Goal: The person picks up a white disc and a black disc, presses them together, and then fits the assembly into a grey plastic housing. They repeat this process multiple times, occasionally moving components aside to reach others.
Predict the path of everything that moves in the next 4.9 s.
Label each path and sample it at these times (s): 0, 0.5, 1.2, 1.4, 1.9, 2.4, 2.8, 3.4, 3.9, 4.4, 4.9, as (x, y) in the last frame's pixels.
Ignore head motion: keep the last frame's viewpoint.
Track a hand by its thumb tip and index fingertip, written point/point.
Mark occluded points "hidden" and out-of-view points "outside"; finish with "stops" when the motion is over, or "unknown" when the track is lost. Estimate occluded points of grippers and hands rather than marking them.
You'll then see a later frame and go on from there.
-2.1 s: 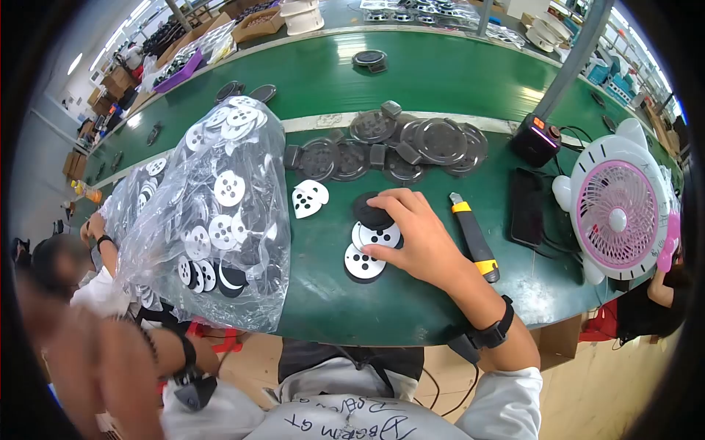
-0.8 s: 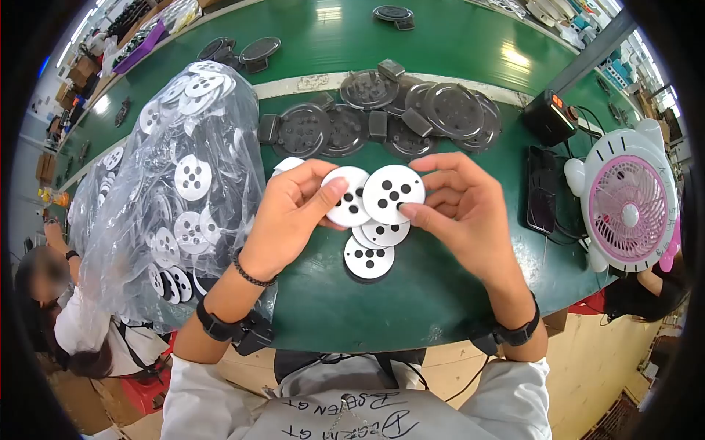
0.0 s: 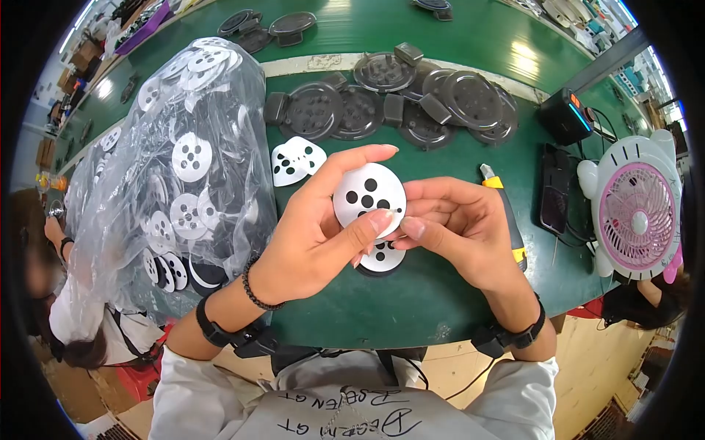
black adhesive foam disc: (370, 200) (371, 204) (390, 210) (383, 217) (400, 224) (447, 192) (443, 171) (475, 182) (491, 159) (409, 234) (397, 219)
white perforated backing paper: (370, 200) (371, 204) (400, 205) (393, 210) (403, 215) (267, 190) (227, 303) (305, 195) stops
grey translucent plastic housing: (313, 111) (313, 111) (313, 111) (313, 111) (313, 111) (313, 111) (313, 111) (347, 108) (409, 119) (399, 162) (393, 175)
left hand: (385, 215)/(382, 150) (389, 216)/(387, 154) (399, 251)/(374, 154) (398, 267)/(373, 151) (377, 262)/(405, 185) (226, 225)/(201, 156) (208, 322)/(196, 291) (329, 140)/(314, 105) (353, 178)/(360, 85) (347, 184)/(344, 156) (342, 180)/(350, 143)
right hand: (412, 224)/(397, 191) (412, 228)/(396, 196) (428, 212)/(428, 196) (417, 224)/(420, 200) (415, 235)/(417, 213) (473, 203)/(464, 179) (462, 199)/(462, 160) (484, 198)/(504, 147) (496, 187)/(527, 146) (432, 239)/(444, 219) (425, 229)/(425, 220)

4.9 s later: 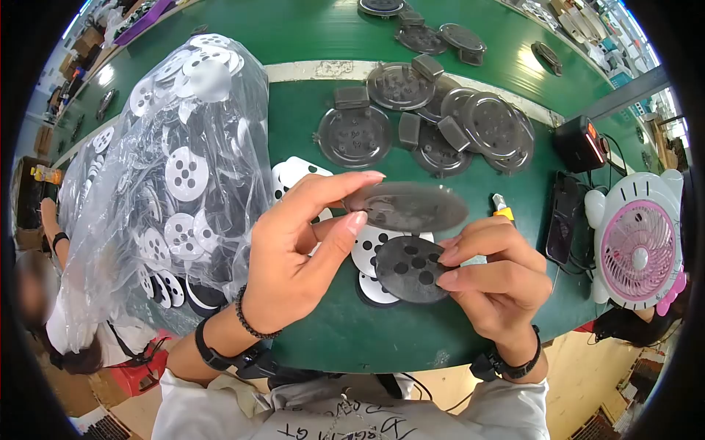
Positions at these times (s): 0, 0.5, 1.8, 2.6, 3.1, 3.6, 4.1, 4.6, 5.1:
black adhesive foam disc: (413, 268) (403, 273) (436, 271) (418, 239) (408, 233) (405, 230) (375, 5) stops
grey translucent plastic housing: (405, 207) (405, 216) (441, 245) (419, 226) (410, 225) (405, 226) (372, 7) stops
grey translucent plastic housing: (60, 124) (60, 124) (60, 124) (60, 124) (60, 124) (60, 124) (60, 124) outside (338, 9)
left hand: (356, 222)/(367, 181) (363, 238)/(365, 207) (383, 260)/(397, 243) (395, 262)/(393, 241) (397, 260)/(392, 239) (416, 240)/(400, 220) (346, 11)/(320, 14) (309, 24)/(295, 16) (328, 18)/outside
right hand: (440, 278)/(443, 276) (448, 271)/(461, 261) (460, 265)/(469, 255) (471, 246)/(513, 224) (472, 227)/(510, 193) (473, 236)/(481, 203) (556, 210)/(538, 178) (546, 189)/(540, 172) (534, 221)/(533, 213)

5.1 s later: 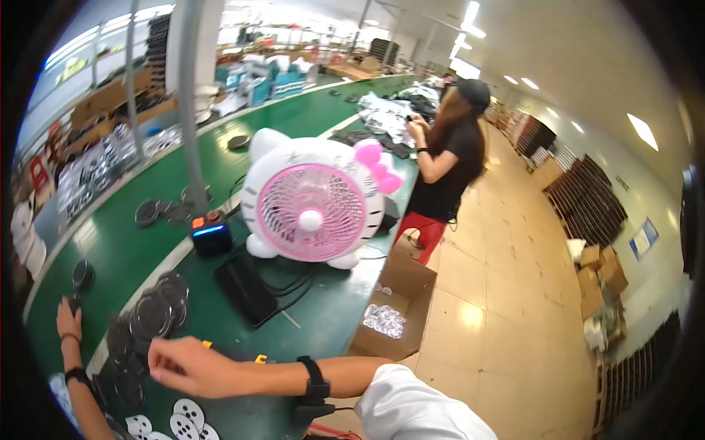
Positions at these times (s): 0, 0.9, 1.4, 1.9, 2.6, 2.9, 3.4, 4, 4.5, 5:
black adhesive foam disc: (183, 428) (179, 427) (152, 397) outside outside (161, 426) (166, 438) (168, 438) (164, 436) (169, 432)
white perforated backing paper: (183, 428) (179, 427) (152, 397) outside outside (160, 427) (166, 438) (169, 439) (163, 436) (166, 432)
grey translucent plastic housing: (73, 307) (140, 375) stops
left hand: (76, 311)/(64, 295) (121, 376)/(116, 361) (138, 406)/(124, 384) outside/(146, 429) outside (158, 428)/(146, 412) (164, 435)/(152, 422) (168, 437)/(154, 422) (171, 436)/(155, 420) (189, 439)/(147, 419)
right hand: (158, 375)/(161, 368) (187, 421)/(173, 412) (170, 398)/(148, 389) (175, 433)/(149, 405) outside (171, 419)/(153, 407) (184, 431)/(157, 418) (183, 434)/(155, 419) (185, 433)/(159, 417) (178, 431)/(168, 408)

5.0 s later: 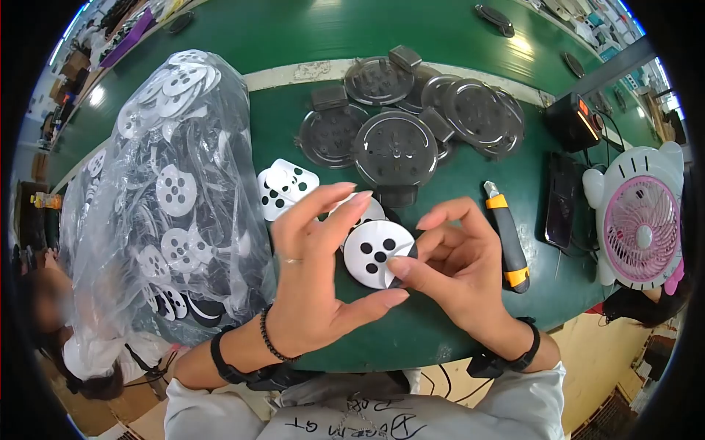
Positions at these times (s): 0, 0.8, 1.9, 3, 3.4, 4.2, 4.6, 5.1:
black adhesive foam disc: (381, 255) (384, 310) (489, 342) (357, 279) (377, 268) (395, 259) (388, 256) (387, 250)
white perforated backing paper: (378, 253) (384, 256) hidden (297, 213) stops
grey translucent plastic housing: (395, 151) (395, 151) (398, 183) (390, 224) (406, 239) (409, 236) (399, 242) (394, 224)
left hand: (398, 288)/(376, 215) (381, 288)/(375, 256) (365, 190)/(350, 151) (332, 249)/(341, 216) (338, 258)/(355, 235) (340, 256)/(366, 240) (359, 266)/(365, 243) (366, 255)/(360, 228)
right hand: (398, 267)/(420, 226) (408, 285)/(422, 266) (479, 266)/(503, 247) (422, 277)/(425, 271) (426, 276)/(433, 273) (430, 269)/(432, 261) (432, 264)/(428, 251) (433, 249)/(459, 204)

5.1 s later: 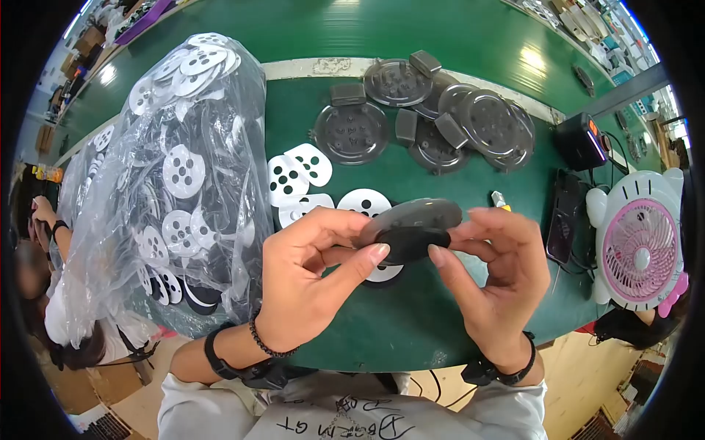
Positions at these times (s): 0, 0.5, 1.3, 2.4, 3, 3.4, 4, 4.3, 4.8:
black adhesive foam disc: (412, 244) (402, 235) (414, 238) outside stops
black adhesive foam disc: (363, 210) (363, 210) (363, 210) (363, 210) (363, 210) (382, 220) (374, 238) stops
white perforated backing paper: (363, 210) (363, 210) (363, 210) (363, 210) (363, 210) (382, 220) (374, 238) stops
grey translucent plastic housing: (411, 222) (398, 224) (411, 230) outside stops
left hand: (376, 252)/(372, 225) (369, 243)/(362, 219) (375, 254)/(368, 222) (321, 29)/(285, 28) (383, 200)/(387, 107) (398, 269)/(413, 191) (394, 251)/(389, 184) (398, 254)/(402, 199) (401, 259)/(401, 199)
right hand: (442, 252)/(472, 209) (442, 252)/(484, 231) (452, 239)/(495, 226) (466, 222)/(471, 204) (432, 251)/(444, 223) (423, 254)/(442, 210) (417, 269)/(408, 233) (422, 271)/(408, 233) unknown

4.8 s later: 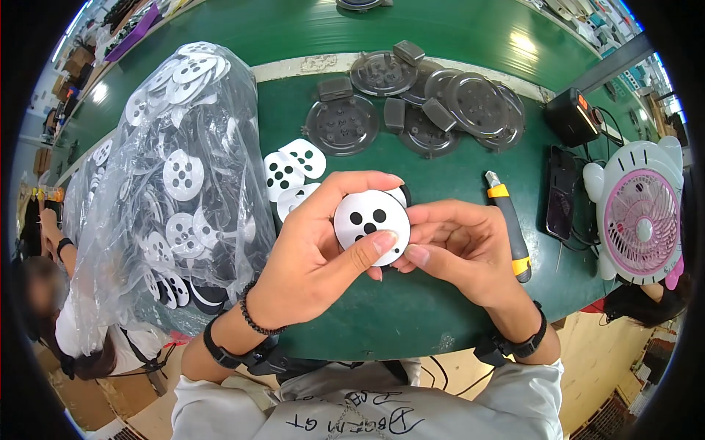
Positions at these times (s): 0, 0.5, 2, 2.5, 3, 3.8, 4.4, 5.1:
black adhesive foam disc: (371, 228) (375, 229) (402, 216) (443, 207) (436, 224) (421, 223) (421, 221) (419, 244)
white perforated backing paper: (371, 228) (375, 229) (301, 156) hidden hidden hidden hidden hidden
grey plastic housing with black pad: (342, 123) (342, 123) (342, 123) (345, 125) (330, 112) outside stops
grey translucent plastic housing: (383, 73) (383, 73) (383, 73) (383, 73) (383, 73) (383, 73) (370, 80) (362, 191)
left hand: (394, 237)/(391, 181) (392, 235)/(392, 183) (279, 165)/(293, 152) (343, 141)/(342, 87) (312, 149)/(310, 88) (316, 25)/(298, 16) (340, 77)/(352, 47) (328, 180)/(337, 143)

